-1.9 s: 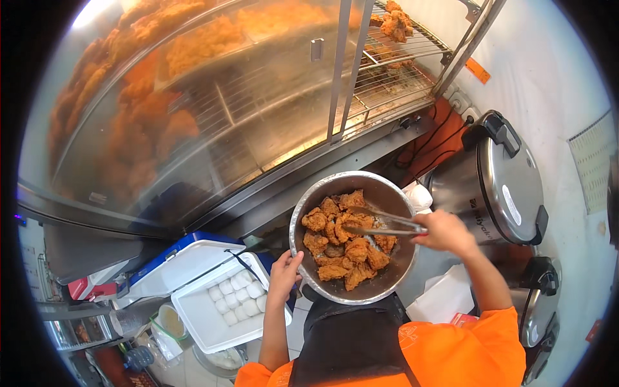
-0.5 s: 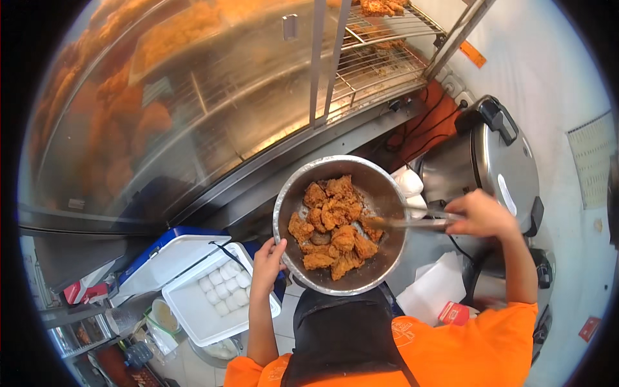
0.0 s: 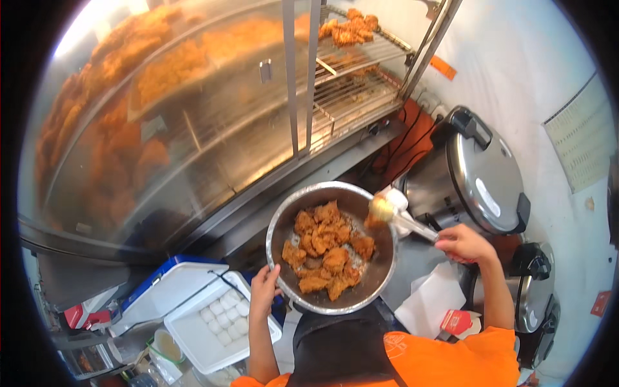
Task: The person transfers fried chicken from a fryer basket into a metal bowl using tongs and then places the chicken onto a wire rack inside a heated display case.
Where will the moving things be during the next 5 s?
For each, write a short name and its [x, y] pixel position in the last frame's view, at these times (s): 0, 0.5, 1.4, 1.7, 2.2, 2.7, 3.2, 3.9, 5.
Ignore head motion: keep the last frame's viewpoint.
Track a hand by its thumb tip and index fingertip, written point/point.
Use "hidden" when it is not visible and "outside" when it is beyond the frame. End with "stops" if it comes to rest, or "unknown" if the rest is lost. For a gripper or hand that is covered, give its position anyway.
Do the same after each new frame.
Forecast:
metal tongs with red handle: [411, 225] [393, 36] [373, 250] [413, 118] [402, 52] [396, 227] [386, 240] [404, 26] [392, 223]
fried chicken piece: [378, 212] [379, 27] [382, 30] [382, 30] hidden hidden hidden hidden hidden
fried chicken piece: [335, 259] [334, 260] [331, 255] [370, 77] [378, 34] [382, 36] [382, 36] hidden hidden
fried chicken piece: hidden hidden hidden hidden hidden [331, 235] [350, 225] [382, 30] [383, 35]
fried chicken piece: hidden hidden hidden hidden hidden hidden hidden [336, 219] [358, 204]
right hand: [436, 242]/[438, 245] [402, 39]/[408, 40] [400, 254]/[393, 240] [433, 151]/[434, 148] [412, 66]/[423, 72] [420, 239]/[424, 227] [411, 255]/[414, 258] [411, 39]/[425, 46] [407, 235]/[407, 241]

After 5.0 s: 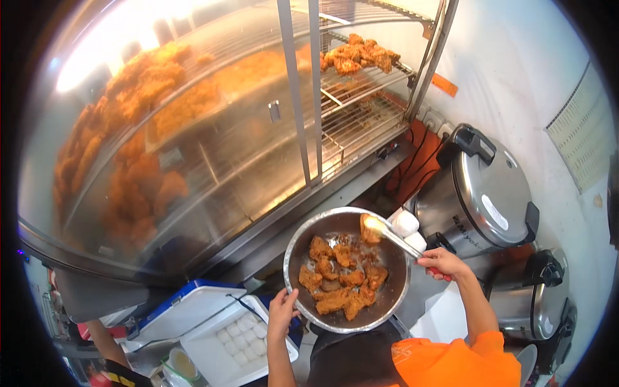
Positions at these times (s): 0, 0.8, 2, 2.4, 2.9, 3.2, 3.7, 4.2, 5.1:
metal tongs with red handle: [403, 245] [366, 60] [385, 65] [359, 58] [395, 187] [379, 254] [412, 153] [413, 70] [402, 179]
fried chicken piece: [370, 228] [325, 52] hidden hidden hidden hidden hidden hidden hidden
fried chicken piece: [320, 250] [323, 247] [352, 36] [325, 43] [335, 48] hidden hidden hidden hidden
fried chicken piece: hidden hidden [340, 257] [341, 255] [347, 254] [341, 253] [363, 111] [373, 46] [384, 60]
fried chicken piece: hidden hidden hidden hidden hidden hidden [325, 259] [326, 256] [363, 158]
right hand: [418, 256]/[418, 262] [383, 80]/[388, 77] [393, 78]/[394, 89] [355, 63]/[369, 69] [425, 203]/[429, 196] [396, 265]/[403, 258] [425, 174]/[421, 184] [426, 97]/[435, 106] [418, 211]/[419, 214]

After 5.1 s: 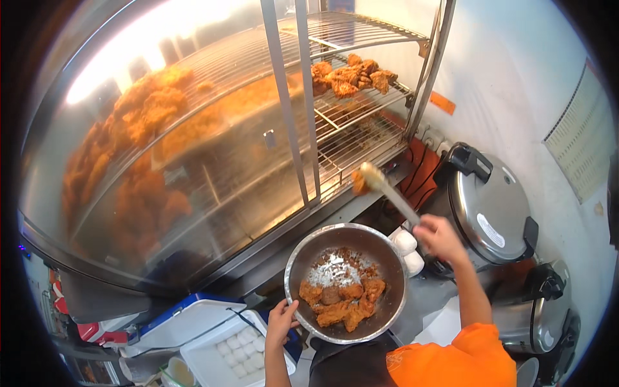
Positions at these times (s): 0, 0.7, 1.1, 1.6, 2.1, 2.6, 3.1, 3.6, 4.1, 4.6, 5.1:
metal tongs with red handle: [399, 201] [387, 214] [412, 79] [409, 147] [395, 277] [397, 282] [396, 119] [398, 99] [345, 295] [396, 161] [358, 76]
fried chicken piece: [361, 181] [342, 196] [391, 53] [386, 64] stops
fried chicken piece: [373, 288] [374, 286] [375, 284] [372, 285] [369, 281] [366, 274] [372, 81] [354, 76] hidden hidden hidden
fried chicken piece: [309, 292] [310, 289] [311, 288] [311, 290] [309, 289] [311, 289] [310, 289] [314, 290] [310, 286] [364, 119] [333, 69]
fried chicken piece: [351, 291] [351, 289] [353, 288] [351, 288] [350, 288] [351, 286] stops
right hand: [414, 232]/[415, 235] [403, 233]/[400, 240] [411, 84]/[407, 91] [435, 174]/[441, 179] [415, 288]/[426, 283] [402, 288]/[415, 294] [399, 134]/[405, 153] [406, 123]/[420, 135] [361, 305]/[370, 295] [410, 184]/[417, 195] [370, 82]/[388, 87]

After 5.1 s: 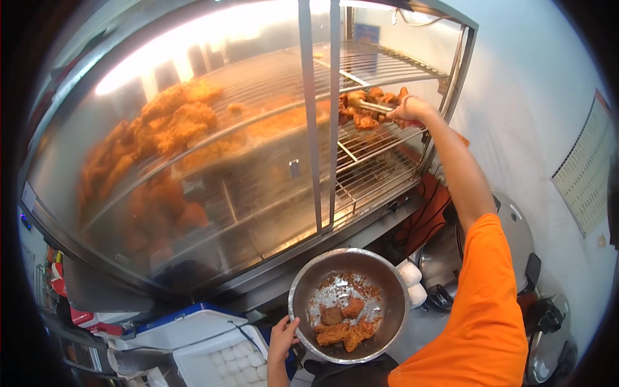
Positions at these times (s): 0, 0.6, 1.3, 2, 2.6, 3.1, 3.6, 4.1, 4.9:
metal tongs with red handle: [379, 108] [375, 318] [383, 289] [407, 113] [381, 306] [366, 304] [418, 182] [427, 142] [402, 301]
fried chicken piece: [332, 334] [332, 333] [340, 268] [374, 100] hidden hidden hidden hidden hidden
fried chicken piece: [352, 308] [352, 306] [352, 308] [350, 308] [344, 307] [335, 307] [384, 146] [379, 107] hidden
fried chicken piece: hidden hidden hidden [365, 328] [365, 328] [372, 319] [369, 320] [372, 321] [371, 298]
right hand: [390, 115]/[407, 121] [405, 321]/[406, 306] [410, 304]/[416, 307] [440, 129]/[443, 126] [408, 311]/[407, 300] [395, 296]/[394, 292] [439, 212]/[444, 211] [448, 167]/[454, 165] [421, 313]/[425, 305]

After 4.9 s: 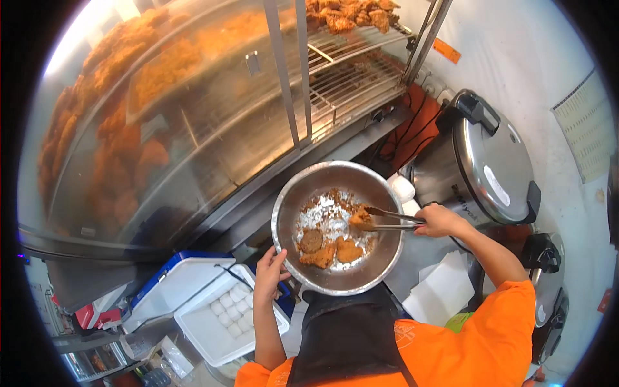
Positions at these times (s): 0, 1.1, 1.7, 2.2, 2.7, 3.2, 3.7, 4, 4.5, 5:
metal tongs with red handle: [395, 221] [383, 241] [376, 213] [383, 17] [395, 233] [376, 241] [380, 236] [381, 234] [367, 219] [394, 12]
fried chicken piece: [318, 255] [319, 258] [328, 187] outside hidden hidden hidden hidden hidden hidden
fried chicken piece: [348, 251] [352, 247] [353, 249] [352, 249] [352, 248] [341, 244] [345, 221] [330, 214] [330, 180] [381, 2]
right hand: [416, 234]/[420, 225] [417, 244]/[413, 228] [404, 229]/[403, 219] [395, 27]/[406, 36] [428, 233]/[427, 216] [399, 255]/[402, 254] [394, 249]/[407, 255] [386, 241]/[392, 257] [376, 228]/[383, 245] [387, 8]/[392, 21]

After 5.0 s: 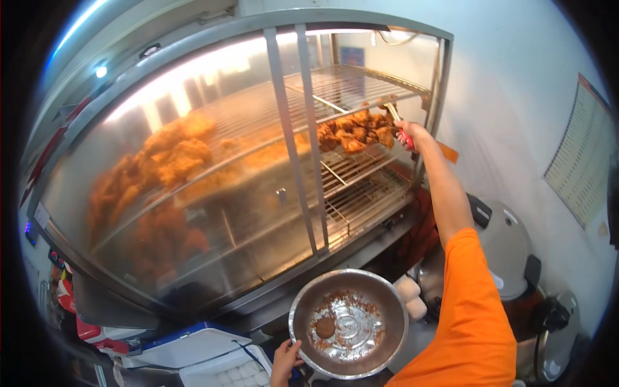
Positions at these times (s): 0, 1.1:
metal bowl: [348, 323] [302, 353]
metal tongs with red handle: [399, 124] [334, 372]
left hand: [299, 342]/[297, 341] outside
right hand: [394, 121]/[398, 134] [335, 221]/[340, 207]

